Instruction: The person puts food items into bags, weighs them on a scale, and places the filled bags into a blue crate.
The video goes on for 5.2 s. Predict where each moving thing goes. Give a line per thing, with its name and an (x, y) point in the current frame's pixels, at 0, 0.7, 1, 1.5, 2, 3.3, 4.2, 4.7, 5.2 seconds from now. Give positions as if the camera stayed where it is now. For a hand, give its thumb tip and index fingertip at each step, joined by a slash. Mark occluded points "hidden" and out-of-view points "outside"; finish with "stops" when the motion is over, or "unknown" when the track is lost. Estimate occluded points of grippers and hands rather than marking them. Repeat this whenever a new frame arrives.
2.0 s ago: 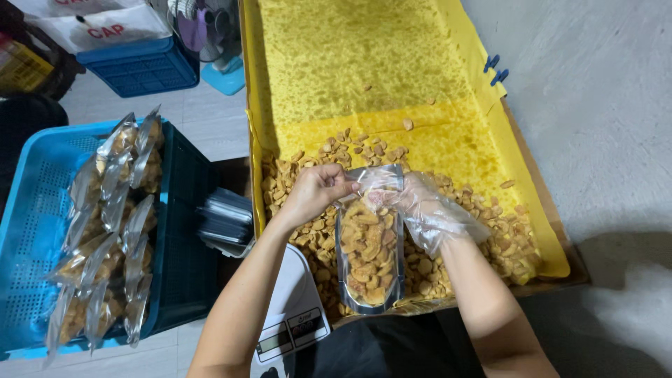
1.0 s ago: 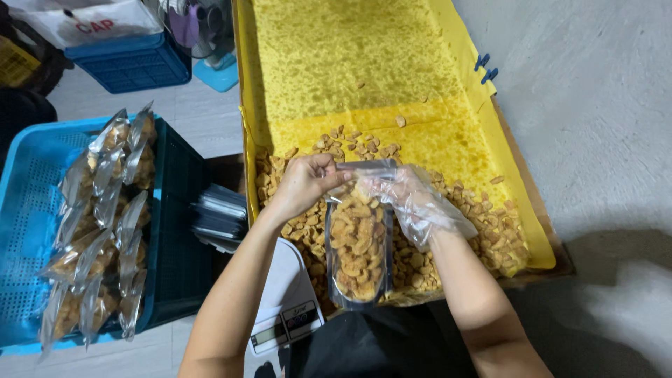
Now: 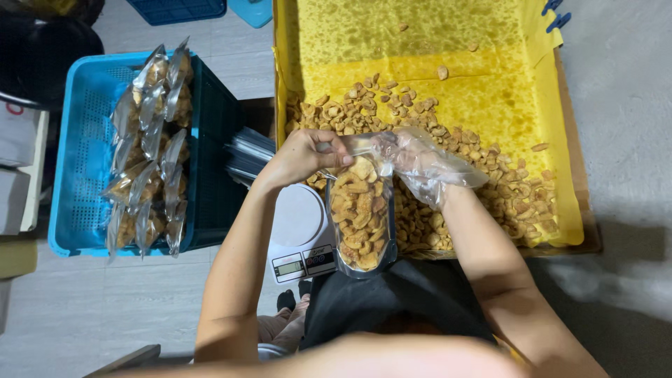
clear and silver snack pouch: (360, 208) (294, 197) (282, 224) (295, 237) (307, 232) (16, 27) (119, 70) stops
left hand: (350, 162)/(345, 160) (269, 155)/(267, 152) (254, 174)/(251, 170) (273, 174)/(270, 165) (259, 208)/(253, 207) (4, 22)/outside (232, 126)/(206, 108) (231, 163)/(231, 165) (228, 159)/(232, 162)
right hand: (378, 146)/(375, 142) (278, 158)/(277, 136) (281, 159)/(255, 144) (305, 176)/(286, 170) (290, 180)/(274, 177) (172, 52)/(164, 45) (283, 143)/(278, 135) (370, 176)/(365, 166) (394, 173)/(380, 161)

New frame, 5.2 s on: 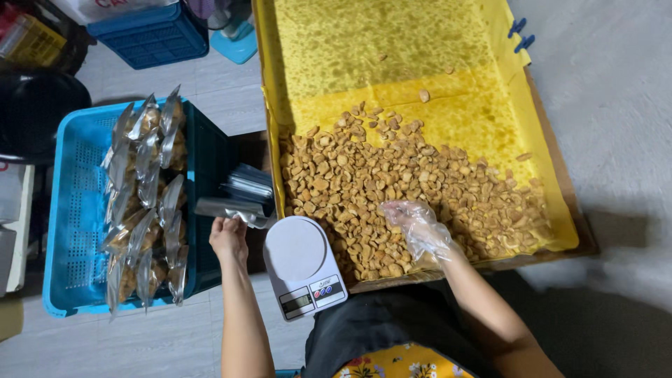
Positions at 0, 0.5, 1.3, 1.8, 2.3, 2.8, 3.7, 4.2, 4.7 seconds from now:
clear and silver snack pouch: (231, 210) (367, 184) (363, 172) (353, 174) (365, 180) (361, 189) (355, 156) (367, 148) (349, 139)
left hand: (231, 212)/(235, 214) (371, 205)/(366, 206) (362, 192)/(370, 184) (349, 195)/(338, 162) (343, 203)/(315, 171) (310, 191)/(307, 184) (305, 164)/(295, 156) (311, 156)/(316, 165) (327, 153)/(343, 140)
right hand: (398, 216)/(383, 204) (373, 199)/(369, 200) (379, 189)/(380, 197) (361, 183)/(356, 192) (379, 193)/(364, 200) (424, 193)/(402, 179) (424, 175)/(403, 161) (427, 135)/(415, 138) (352, 155)/(344, 134)

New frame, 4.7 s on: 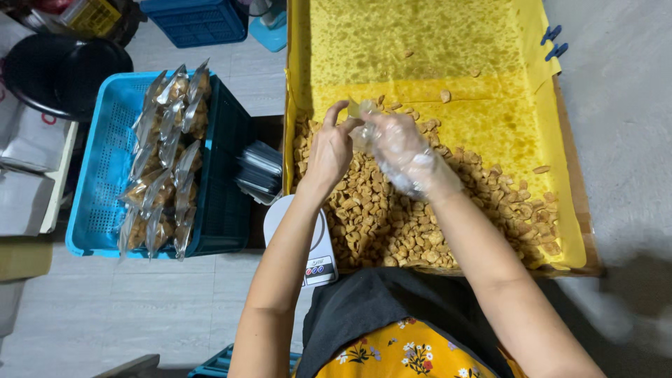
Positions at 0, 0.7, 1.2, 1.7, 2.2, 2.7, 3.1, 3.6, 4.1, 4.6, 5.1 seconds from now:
clear and silver snack pouch: (362, 124) (293, 161) (322, 161) (379, 164) (389, 166) (393, 164) (392, 166) (364, 164) (352, 174) (397, 167) (405, 157)
left hand: (340, 136)/(358, 125) (277, 177)/(281, 140) (307, 177)/(315, 141) (373, 178)/(369, 144) (389, 172)/(378, 142) (389, 168)/(381, 136) (387, 166)/(381, 146) (354, 175)/(351, 141) (340, 183)/(338, 151) (386, 164)/(384, 135) (396, 158)/(399, 125)
right hand: (362, 139)/(357, 117) (306, 191)/(304, 164) (372, 208)/(360, 185) (409, 113)/(406, 102) (405, 112)/(409, 103) (408, 105)/(405, 97) (422, 154)/(398, 151) (412, 161)/(418, 146) (410, 210)/(405, 208) (414, 137)/(402, 137) (471, 132)/(447, 118)

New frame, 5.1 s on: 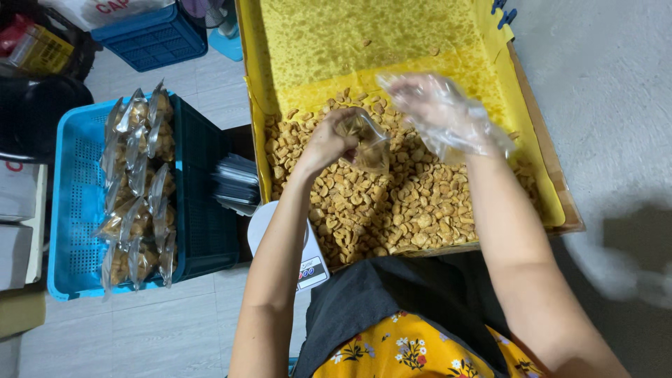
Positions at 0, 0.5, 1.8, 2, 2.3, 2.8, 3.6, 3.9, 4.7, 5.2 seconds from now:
clear and silver snack pouch: (366, 142) (352, 145) (373, 149) (367, 146) (354, 149) (346, 152) (373, 146) (371, 148) (333, 165) (336, 163)
left hand: (358, 144)/(356, 111) (340, 151)/(338, 117) (360, 147)/(357, 121) (356, 148)/(354, 117) (342, 152)/(341, 121) (332, 153)/(330, 126) (358, 140)/(356, 112) (360, 137)/(360, 112) (323, 167)/(328, 140) (323, 164)/(328, 133)
right hand: (420, 105)/(397, 95) (380, 223)/(380, 204) (365, 127)/(356, 120) (435, 119)/(403, 98) (381, 205)/(381, 182) (367, 221)/(370, 217) (357, 106)/(352, 85) (356, 107)/(351, 85) (392, 235)/(389, 204) (389, 249)/(377, 238)

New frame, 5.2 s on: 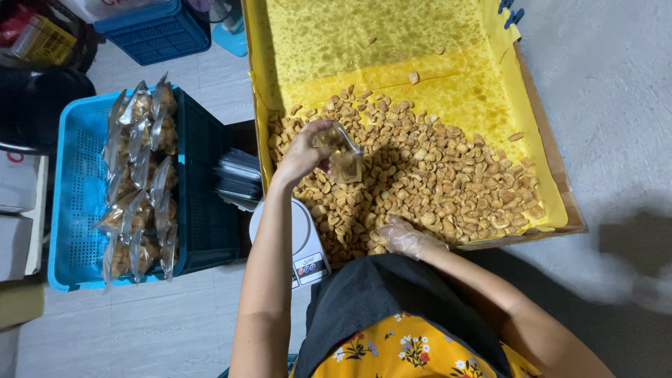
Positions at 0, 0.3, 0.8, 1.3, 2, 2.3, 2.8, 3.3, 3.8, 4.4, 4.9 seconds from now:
clear and silver snack pouch: (341, 153) (343, 151) (367, 138) (375, 140) (365, 135) (353, 140) (347, 145) (359, 150) (349, 146) (347, 146) (366, 148)
left hand: (328, 154)/(333, 122) (328, 156)/(334, 122) (352, 133)/(355, 104) (358, 129)/(361, 104) (358, 126)/(359, 91) (344, 131)/(349, 102) (332, 141)/(335, 111) (344, 143)/(351, 111) (337, 143)/(342, 112) (335, 144)/(338, 115) (347, 143)/(354, 109)
right hand: (391, 242)/(379, 231) (387, 183)/(383, 178) (354, 102)/(352, 93) (352, 108)/(358, 91) (372, 100)/(363, 89) (410, 172)/(412, 161) (419, 217)/(408, 211) (432, 129)/(383, 97) (375, 213)/(375, 200) (392, 176)/(386, 152) (357, 98)/(357, 73)

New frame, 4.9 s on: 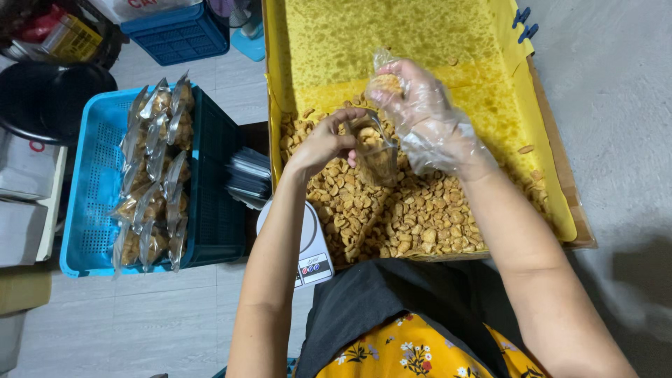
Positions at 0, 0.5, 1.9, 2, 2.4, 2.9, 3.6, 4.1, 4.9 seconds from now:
clear and silver snack pouch: (375, 150) (367, 149) (311, 169) (313, 168) (323, 165) (346, 157) (320, 166) (241, 217) (237, 227)
left hand: (356, 144)/(364, 112) (356, 145)/(364, 116) (297, 166)/(298, 142) (297, 167)/(299, 142) (306, 166)/(312, 139) (334, 159)/(339, 134) (310, 172)/(314, 140) (230, 225)/(221, 198) (224, 250)/(134, 226)
right hand: (370, 99)/(370, 75) (373, 129)/(367, 103) (369, 223)/(362, 210) (375, 226)/(362, 211) (384, 197)/(378, 202) (343, 135)/(333, 134) (379, 128)/(355, 120) (311, 192)/(308, 183) (317, 195)/(314, 186)

